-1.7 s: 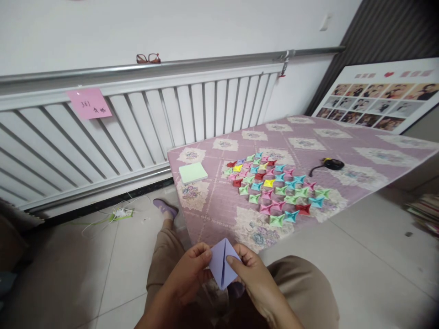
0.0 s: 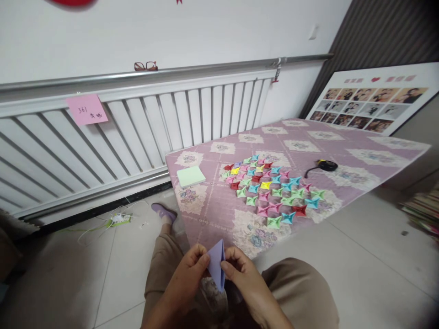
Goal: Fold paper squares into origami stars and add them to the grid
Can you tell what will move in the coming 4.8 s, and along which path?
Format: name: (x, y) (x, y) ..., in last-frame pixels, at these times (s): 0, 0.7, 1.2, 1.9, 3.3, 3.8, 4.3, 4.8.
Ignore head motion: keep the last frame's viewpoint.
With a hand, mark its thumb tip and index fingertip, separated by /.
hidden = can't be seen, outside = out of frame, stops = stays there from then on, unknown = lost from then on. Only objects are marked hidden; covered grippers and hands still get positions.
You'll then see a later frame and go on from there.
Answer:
folded purple paper: (217, 264) (218, 262) (214, 264) (217, 273) (222, 264) (219, 259) (220, 257) (218, 252)
left hand: (212, 253)/(205, 263) (214, 253)/(207, 261) (210, 253)/(204, 260) (209, 265)/(211, 247) (215, 261)/(221, 268) (215, 255)/(214, 253) (218, 263)/(217, 250) (223, 263)/(225, 256)
right hand: (220, 260)/(224, 263) (224, 259)/(225, 259) (222, 263)/(215, 263) (227, 276)/(220, 278) (227, 264)/(222, 274) (226, 258)/(224, 266) (221, 258)/(228, 267) (223, 261)/(227, 269)

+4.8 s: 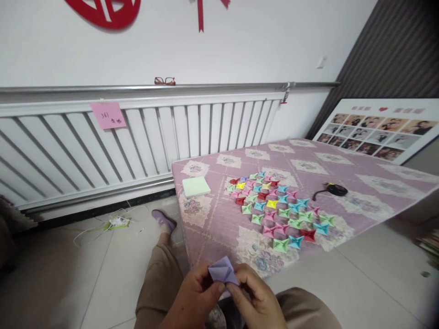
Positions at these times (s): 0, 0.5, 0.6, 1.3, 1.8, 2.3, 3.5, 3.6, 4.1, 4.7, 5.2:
folded purple paper: (223, 272) (224, 283) (225, 283) (226, 281) (226, 280) (219, 284) (223, 265) (223, 264) (225, 262) stops
left hand: (228, 285)/(230, 278) (228, 293)/(227, 287) (223, 280)/(223, 282) (223, 281)/(227, 287) (219, 289)/(219, 309) (212, 266)/(209, 281) (204, 274)/(211, 265) (210, 279)/(217, 266) (222, 285)/(227, 270) (224, 283)/(228, 271) (226, 284)/(229, 272)
right hand: (228, 283)/(232, 293) (230, 272)/(234, 286) (229, 274)/(233, 287) (231, 269)/(232, 279) (236, 265)/(235, 281) (224, 267)/(227, 283) (223, 251)/(225, 257) (223, 250)/(224, 256) (233, 256)/(228, 253) (238, 285)/(226, 266) (236, 289)/(227, 268)

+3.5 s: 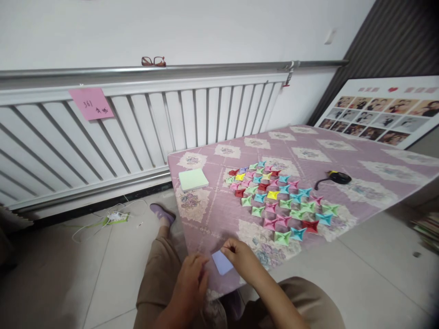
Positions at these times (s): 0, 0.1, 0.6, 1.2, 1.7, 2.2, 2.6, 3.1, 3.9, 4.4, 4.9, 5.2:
folded purple paper: (222, 262) (223, 261) (224, 258) (223, 256) (223, 256) (220, 254) (223, 256) (222, 256) (224, 259) stops
left hand: (203, 272)/(210, 262) (209, 276)/(217, 263) (221, 281)/(227, 265) (224, 280)/(228, 268) (226, 282)/(229, 269) (228, 289)/(229, 270) (227, 289)/(228, 270) (227, 292)/(226, 265) (217, 259)/(219, 248) (217, 260)/(218, 253) (216, 254)/(218, 253) (216, 252)/(217, 254)
right hand: (223, 247)/(225, 254) (222, 247)/(224, 253) (233, 251)/(227, 248) (238, 280)/(226, 262) (236, 284)/(227, 263) (221, 290)/(215, 254) (231, 290)/(224, 266) (230, 272)/(226, 265) (231, 256)/(227, 251) (231, 256)/(231, 258) (227, 253)/(227, 256) (229, 256)/(229, 258)

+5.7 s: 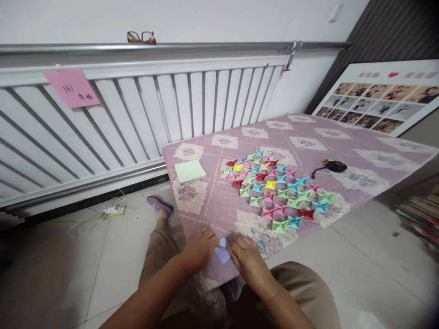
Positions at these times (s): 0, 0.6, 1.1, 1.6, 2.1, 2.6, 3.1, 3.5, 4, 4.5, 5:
left hand: (216, 245)/(216, 248) (214, 252)/(212, 254) (215, 259)/(222, 250) (216, 264)/(220, 254) (215, 264)/(219, 251) (216, 258)/(219, 252) (216, 247)/(217, 241) (216, 248)/(218, 245) (217, 251)/(218, 252) (219, 248)/(216, 254) (214, 252)/(215, 256)
right hand: (229, 247)/(231, 255) (230, 254)/(229, 254) (240, 262)/(229, 252) (220, 270)/(218, 252) (228, 277)/(220, 257) (231, 262)/(226, 259) (232, 249)/(231, 245) (232, 251)/(230, 249) (227, 252)/(227, 254) (228, 247)/(228, 254) (231, 255)/(230, 256)

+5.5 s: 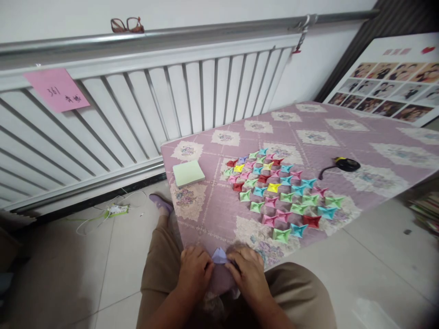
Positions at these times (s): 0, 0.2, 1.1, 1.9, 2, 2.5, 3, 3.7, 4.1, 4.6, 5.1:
left hand: (210, 262)/(210, 266) (210, 262)/(210, 266) (209, 262)/(211, 264) (217, 267)/(221, 262) (217, 267)/(221, 262) (218, 267)/(220, 263) (218, 270)/(222, 265) (211, 261)/(213, 263) (212, 258)/(209, 262) (212, 256)/(208, 260) (215, 262)/(216, 260)
right hand: (227, 262)/(227, 258) (227, 262)/(225, 253) (228, 265)/(227, 268) (229, 266)/(223, 258) (230, 265)/(223, 252) (231, 268)/(221, 255) (227, 265)/(223, 265) (226, 258)/(225, 264) (224, 256)/(228, 263) (224, 255)/(228, 263) (225, 255)/(227, 259)

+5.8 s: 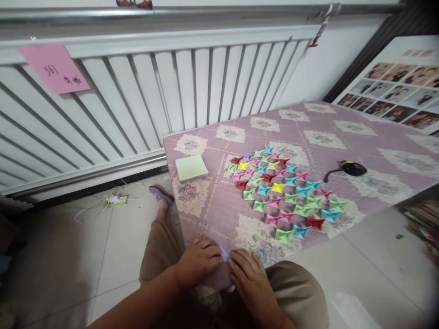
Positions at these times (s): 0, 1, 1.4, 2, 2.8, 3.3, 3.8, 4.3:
folded purple paper: (224, 255) (219, 252) (219, 253) (218, 254) (207, 254) (201, 274) (206, 285) (205, 282)
left hand: (219, 265)/(222, 260) (205, 271)/(214, 258) (205, 269)/(214, 257) (212, 261)/(216, 257) (206, 261)/(205, 261) (196, 272)/(194, 272) (199, 287)/(196, 282) (198, 282)/(201, 272)
right hand: (235, 272)/(226, 259) (219, 276)/(217, 259) (231, 282)/(223, 265) (224, 255)/(220, 248) (205, 258)/(204, 268) (202, 270)/(205, 277) (202, 272)/(208, 274) (216, 287)/(199, 284)

